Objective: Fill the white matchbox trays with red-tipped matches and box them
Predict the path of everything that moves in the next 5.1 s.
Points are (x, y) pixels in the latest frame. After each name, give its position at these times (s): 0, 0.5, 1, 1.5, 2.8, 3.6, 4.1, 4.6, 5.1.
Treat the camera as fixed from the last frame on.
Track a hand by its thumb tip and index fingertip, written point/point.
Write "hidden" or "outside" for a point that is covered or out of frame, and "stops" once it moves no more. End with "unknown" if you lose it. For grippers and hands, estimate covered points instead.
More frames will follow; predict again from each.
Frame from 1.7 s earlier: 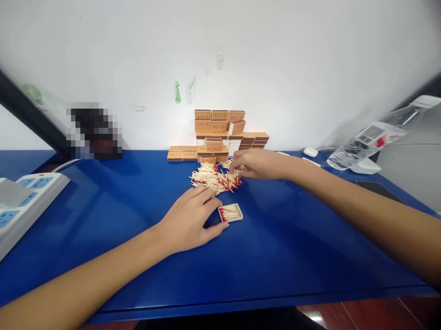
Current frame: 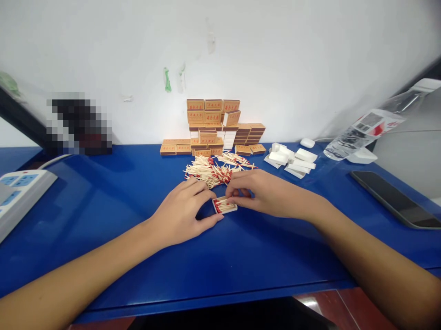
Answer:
right hand: (233, 199)/(232, 203) (233, 198)/(231, 203) (244, 212)/(250, 211) (235, 203)/(234, 207) (230, 202)/(235, 205) (237, 202)/(240, 204) (232, 203)/(234, 207) (229, 206)/(233, 210) (233, 197)/(235, 199)

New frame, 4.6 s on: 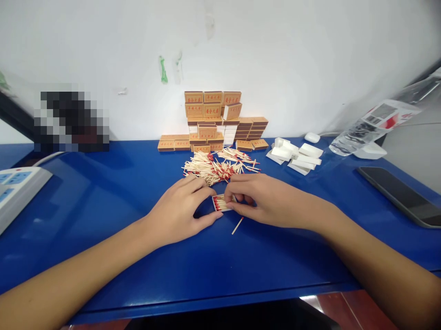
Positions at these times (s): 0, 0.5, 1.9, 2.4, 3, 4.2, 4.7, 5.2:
white matchbox tray: (224, 203) (226, 202) (229, 209) (229, 209) (228, 209) (226, 202) stops
single red-tipped match: (238, 225) (238, 225) (223, 198) (228, 204) hidden hidden hidden hidden
left hand: (220, 212)/(215, 200) (221, 212)/(218, 199) (228, 228)/(223, 223) (220, 210)/(217, 214) (230, 227)/(215, 202) (231, 217)/(220, 199) (226, 209)/(218, 202) (221, 210)/(220, 200)
right hand: (229, 204)/(232, 208) (233, 195)/(235, 196) (227, 198)/(235, 206) (225, 193)/(238, 207) (226, 204)/(243, 227) (244, 205)/(231, 214) (242, 203)/(233, 213) (245, 200)/(232, 210)

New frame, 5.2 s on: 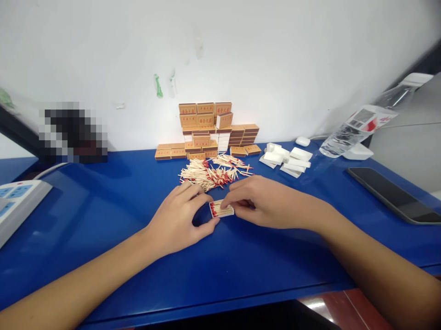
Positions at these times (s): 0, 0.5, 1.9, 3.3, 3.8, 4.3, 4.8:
white matchbox tray: (222, 208) (222, 207) (220, 205) (217, 182) hidden hidden hidden
orange matchbox sleeve: (238, 151) (238, 151) (214, 190) (214, 182) (196, 163) (163, 142) (168, 141)
left hand: (216, 215)/(215, 205) (217, 216)/(213, 205) (210, 201)/(210, 180) (204, 192)/(206, 171) (188, 173)/(188, 157) (164, 146)/(161, 140) (167, 144)/(162, 140)
right hand: (238, 205)/(227, 215) (280, 160)/(279, 161) (228, 209)/(221, 184) (225, 190)/(220, 175) (221, 191)/(212, 169) (236, 172)/(232, 174) (238, 170)/(236, 176)

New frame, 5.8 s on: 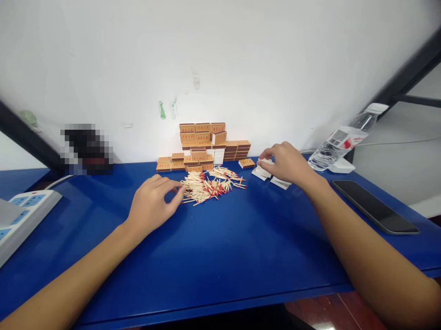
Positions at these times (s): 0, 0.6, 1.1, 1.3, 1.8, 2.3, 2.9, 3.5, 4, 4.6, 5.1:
white matchbox tray: hidden (274, 169) (209, 222) (209, 222) (209, 221) (209, 222) (210, 221) (212, 214) stops
small bunch of red-tipped matches: hidden hidden hidden hidden (225, 184) (227, 187) (235, 185) (212, 207) (211, 214) stops
left hand: (183, 188)/(183, 190) (186, 195)/(187, 197) (207, 234)/(202, 211) (206, 236)/(202, 211) (205, 233)/(202, 213) (204, 231)/(202, 212) (204, 226)/(209, 210) (208, 223)/(202, 214) stops
right hand: (258, 161)/(259, 161) (263, 171)/(265, 174) (225, 195)/(222, 196) (228, 186)/(222, 185) (229, 185)/(221, 186) (226, 188)/(230, 191) (233, 182)/(239, 187) (220, 206)/(220, 212) (219, 213)/(217, 214) (216, 210)/(215, 213) (218, 214)/(216, 217)

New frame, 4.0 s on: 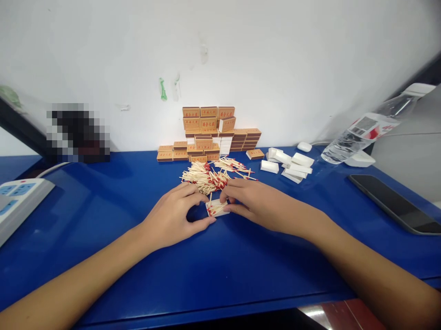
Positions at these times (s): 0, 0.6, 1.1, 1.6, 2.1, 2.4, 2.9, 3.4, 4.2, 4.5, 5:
white matchbox tray: (218, 208) (217, 209) (217, 209) (217, 210) (217, 211) (217, 209) (218, 216) (220, 219) (220, 216) stops
small bunch of red-tipped matches: (218, 208) (216, 209) (216, 209) (217, 212) (217, 212) (216, 211) (217, 218) (219, 220) (220, 217) (222, 218) hidden
single red-tipped match: hidden hidden hidden hidden hidden hidden (219, 200) (220, 205) (240, 197) (222, 213) hidden
left hand: (213, 217)/(207, 207) (213, 218)/(208, 207) (213, 219)/(209, 207) (213, 219)/(208, 209) (213, 219)/(208, 211) (212, 217)/(207, 207) (213, 225)/(210, 214) (219, 237)/(209, 229) (220, 230)/(213, 206) (218, 229)/(210, 210) (214, 224)/(213, 211)
right hand: (226, 207)/(224, 208) (224, 204)/(223, 207) (226, 208)/(223, 212) (222, 208)/(218, 212) (220, 209)/(220, 212) (222, 203)/(222, 206) (225, 199)/(224, 200) (225, 206)/(229, 210) (247, 197)/(251, 198) (227, 206)/(230, 210) (243, 178)/(242, 179)

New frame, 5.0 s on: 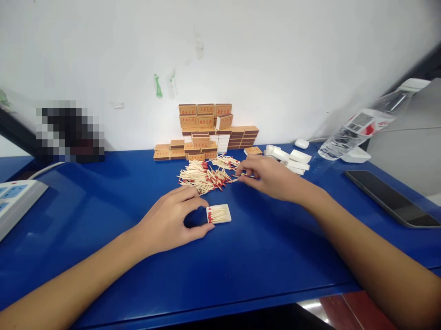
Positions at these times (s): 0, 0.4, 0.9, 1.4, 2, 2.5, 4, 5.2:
a few red-tipped matches: (236, 178) (237, 182) (217, 210) (217, 210) hidden hidden hidden hidden
left hand: (212, 223)/(210, 210) (211, 223)/(210, 209) (211, 222)/(207, 211) (211, 223)/(207, 210) (211, 223)/(208, 211) (210, 223)/(207, 209) (216, 229)/(211, 217) (221, 222)/(214, 206)
right hand: (241, 176)/(240, 177) (244, 179)/(247, 184) (221, 204)/(222, 207) (226, 207)/(232, 211) (227, 197)/(232, 200) (252, 176)/(252, 179) (226, 200)/(244, 212) (242, 176)/(244, 179)

